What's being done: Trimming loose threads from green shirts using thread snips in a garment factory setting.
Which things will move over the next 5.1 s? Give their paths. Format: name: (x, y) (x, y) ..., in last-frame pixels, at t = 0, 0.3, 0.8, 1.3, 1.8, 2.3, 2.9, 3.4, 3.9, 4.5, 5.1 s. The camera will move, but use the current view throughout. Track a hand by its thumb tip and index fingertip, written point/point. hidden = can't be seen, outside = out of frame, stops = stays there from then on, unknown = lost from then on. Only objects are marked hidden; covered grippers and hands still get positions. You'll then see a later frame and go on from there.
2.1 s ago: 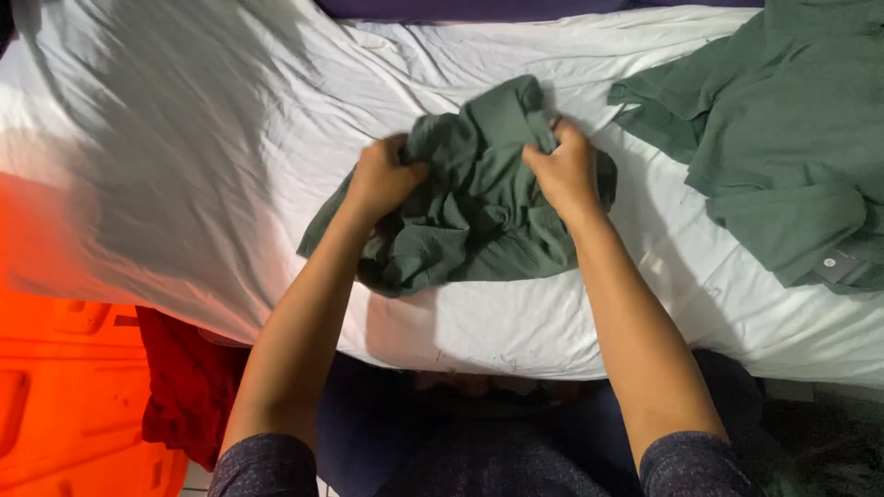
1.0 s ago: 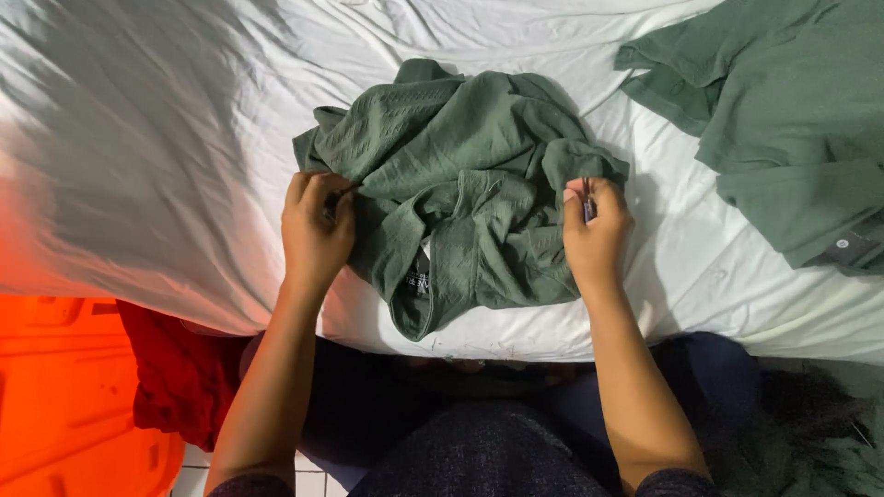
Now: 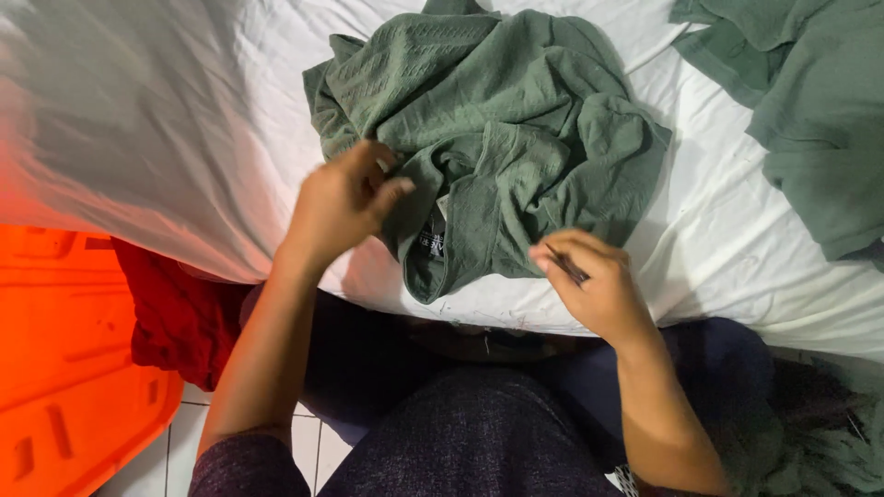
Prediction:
green shirt: (490, 145) (487, 144) (512, 161) (529, 152) (476, 170) (501, 156) (667, 103) hidden hidden hidden hidden
thread snips: (566, 265) (500, 246) (628, 247) (707, 217) (658, 199) (614, 199) hidden hidden hidden hidden hidden
left hand: (405, 190)/(392, 163) (408, 218)/(408, 205) (450, 243)/(449, 216) (371, 122)/(371, 109) (381, 161)/(336, 77) (444, 187)/(441, 165) (457, 208)/(482, 161) (554, 233)/(556, 191) (709, 326)/(722, 301) (677, 300)/(687, 297) (765, 346)/(801, 329)
right hand: (537, 257)/(535, 260) (494, 242)/(489, 232) (584, 227)/(601, 221) (676, 189)/(676, 197) (599, 207)/(675, 167) (565, 210)/(622, 134) (736, 118)/(798, 116) (606, 229)/(584, 230) (786, 354)/(774, 345) (687, 292)/(705, 287) (717, 328)/(736, 330)

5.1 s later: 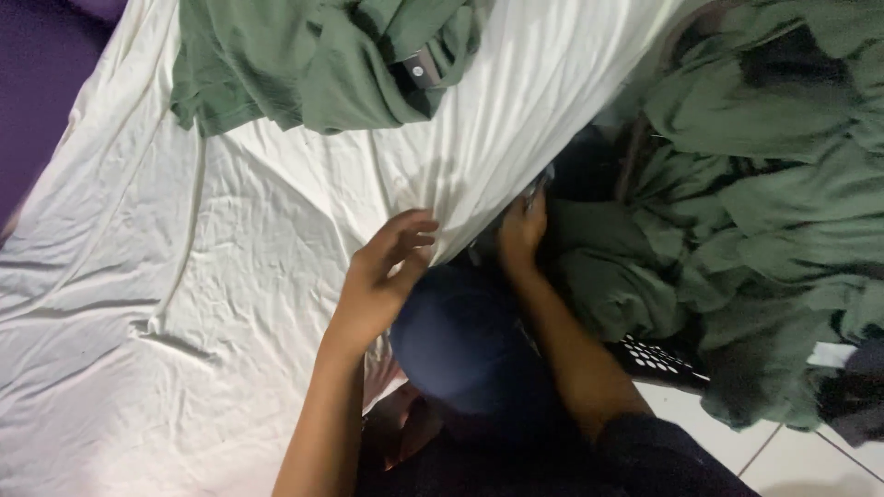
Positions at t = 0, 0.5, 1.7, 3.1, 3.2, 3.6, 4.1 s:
green shirt: (532, 221) (478, 233) (94, 380) outside (81, 453) (109, 417) (92, 414)
thread snips: hidden (626, 273) hidden (86, 267) (67, 259) (216, 297) (195, 258)
left hand: (426, 254)/(429, 213) (467, 230)/(474, 214) outside outside outside (179, 453)/(158, 450) (71, 476)/(72, 478)
right hand: (519, 194)/(532, 177) (545, 285)/(563, 218) unknown

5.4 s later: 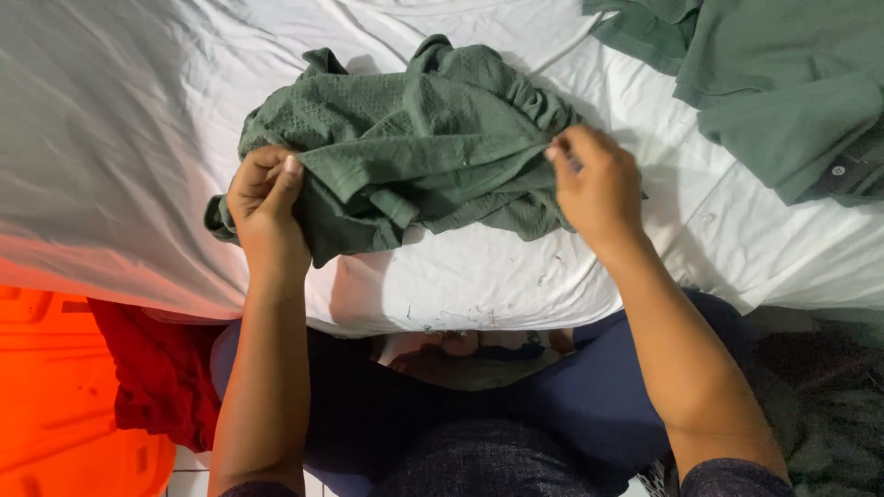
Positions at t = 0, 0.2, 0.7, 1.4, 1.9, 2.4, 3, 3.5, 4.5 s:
green shirt: (414, 145) (425, 151) (422, 177) (413, 186) (409, 168) (406, 155) (409, 174) (415, 143) (401, 83)
thread snips: (573, 160) (655, 145) (588, 172) (592, 172) (510, 160) (471, 211) (457, 163) (599, 35) outside
left hand: (289, 160)/(289, 162) (237, 155)/(244, 159) (338, 209)/(320, 182) (290, 192)/(305, 195) (357, 151)/(361, 143) (386, 149)/(382, 145) (316, 80)/(313, 78) (329, 153)/(335, 76) (235, 140)/(217, 31)
right hand: (552, 154)/(558, 151) (630, 116)/(638, 117) (554, 173)/(554, 168) (551, 152)/(562, 152) (494, 166)/(498, 145) (463, 226)/(455, 195) (453, 174)/(449, 132) (587, 28)/(593, 26) outside

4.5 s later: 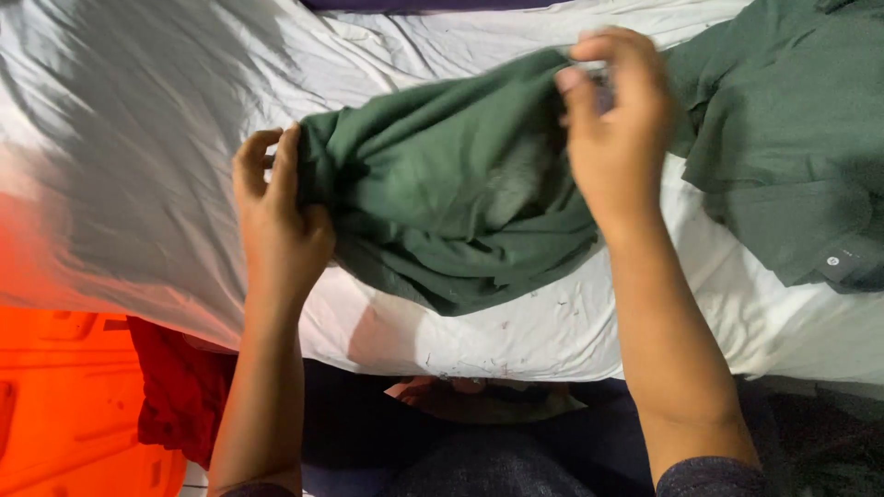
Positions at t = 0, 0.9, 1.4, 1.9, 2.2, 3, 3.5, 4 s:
green shirt: (449, 186) (449, 202) (446, 178) (455, 188) (447, 193) (431, 196) (437, 195) (413, 192)
thread snips: (601, 94) (518, 215) (632, 171) (509, 315) (483, 250) (433, 219) (412, 190) (578, 163)
left hand: (301, 217)/(301, 138) (423, 208)/(425, 194) (276, 87)/(267, 84) (404, 258)/(399, 251) (383, 253)/(373, 258) (359, 221)/(352, 213) (335, 242)/(324, 225) (294, 242)/(298, 235)
right hand: (589, 74)/(591, 68) (518, 223)/(523, 202) (619, 180)/(619, 159) (503, 317)/(492, 300) (464, 248)/(464, 235) (430, 218)/(422, 197) (413, 193)/(409, 182) (537, 139)/(546, 134)

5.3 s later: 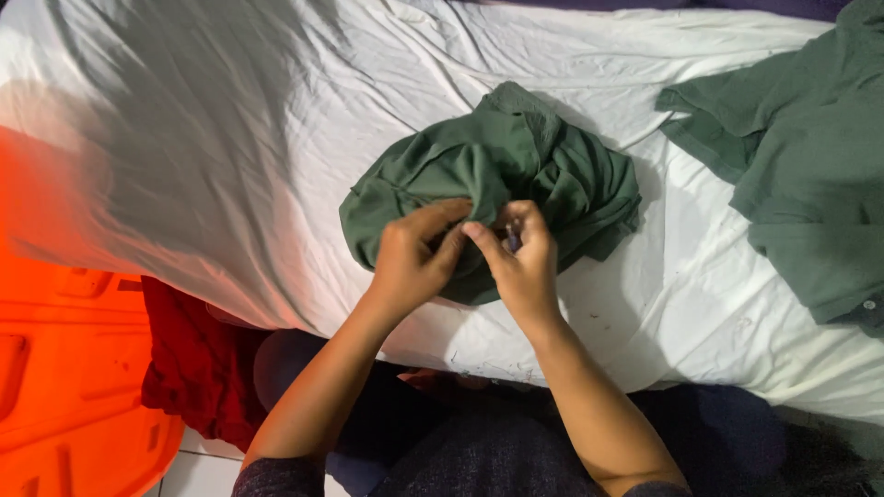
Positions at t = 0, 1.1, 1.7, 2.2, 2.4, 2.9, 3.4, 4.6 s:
green shirt: (490, 186) (499, 195) (468, 196) (475, 198) (471, 193) (472, 206) (484, 199) (462, 203)
thread snips: (511, 235) (538, 201) (617, 217) (722, 264) (695, 273) (636, 274) (593, 258) (598, 270)
left hand: (461, 225)/(467, 207) (393, 161)/(408, 162) (284, 127)/(286, 94) (523, 203)/(518, 203) (475, 203)/(483, 208) (424, 256)/(429, 258) (521, 249)/(533, 248) (511, 195)/(523, 209)
right hand: (481, 223)/(500, 220) (503, 199)/(509, 209) (598, 211)/(606, 205) (700, 247)/(694, 245) (680, 257)/(676, 257) (618, 254)/(623, 250) (576, 243)/(591, 234) (567, 255)/(597, 244)

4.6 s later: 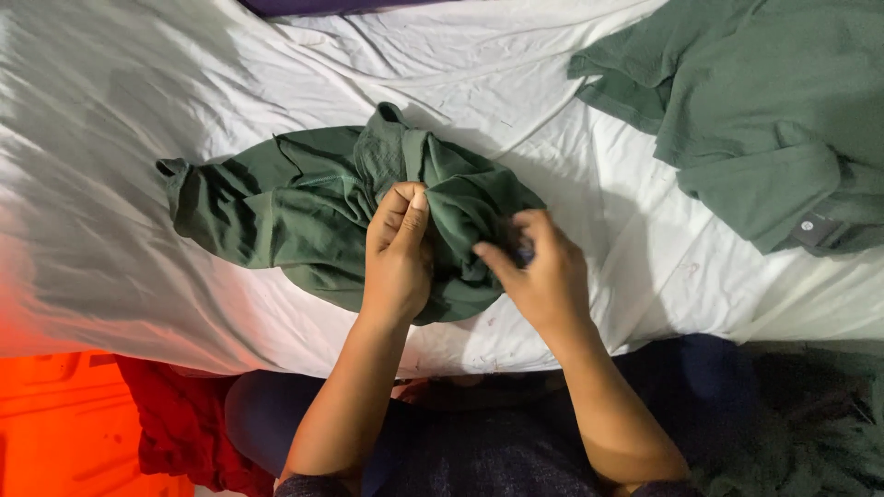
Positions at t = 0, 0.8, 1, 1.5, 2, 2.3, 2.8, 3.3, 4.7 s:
green shirt: (366, 214) (370, 221) (370, 220) (370, 228) (368, 227) (365, 234) (423, 218) (362, 165) (376, 184)
thread snips: (522, 248) (555, 248) (570, 255) (583, 232) (596, 230) (599, 294) (732, 150) (568, 154) (658, 196)
left hand: (413, 195)/(429, 207) (446, 228)/(450, 233) (422, 216)/(431, 214) (483, 249)/(440, 211) (517, 276)/(508, 270) (571, 310)/(570, 300) (375, 192)/(351, 169) (316, 183)/(294, 186) (301, 230)/(292, 227)
right hand: (490, 240)/(516, 224) (506, 258)/(536, 227) (536, 244)/(554, 230) (550, 229)/(545, 232) (567, 224)/(555, 230) (543, 320)/(582, 250) (640, 176)/(666, 150) (541, 159)/(556, 137) (614, 188)/(633, 189)

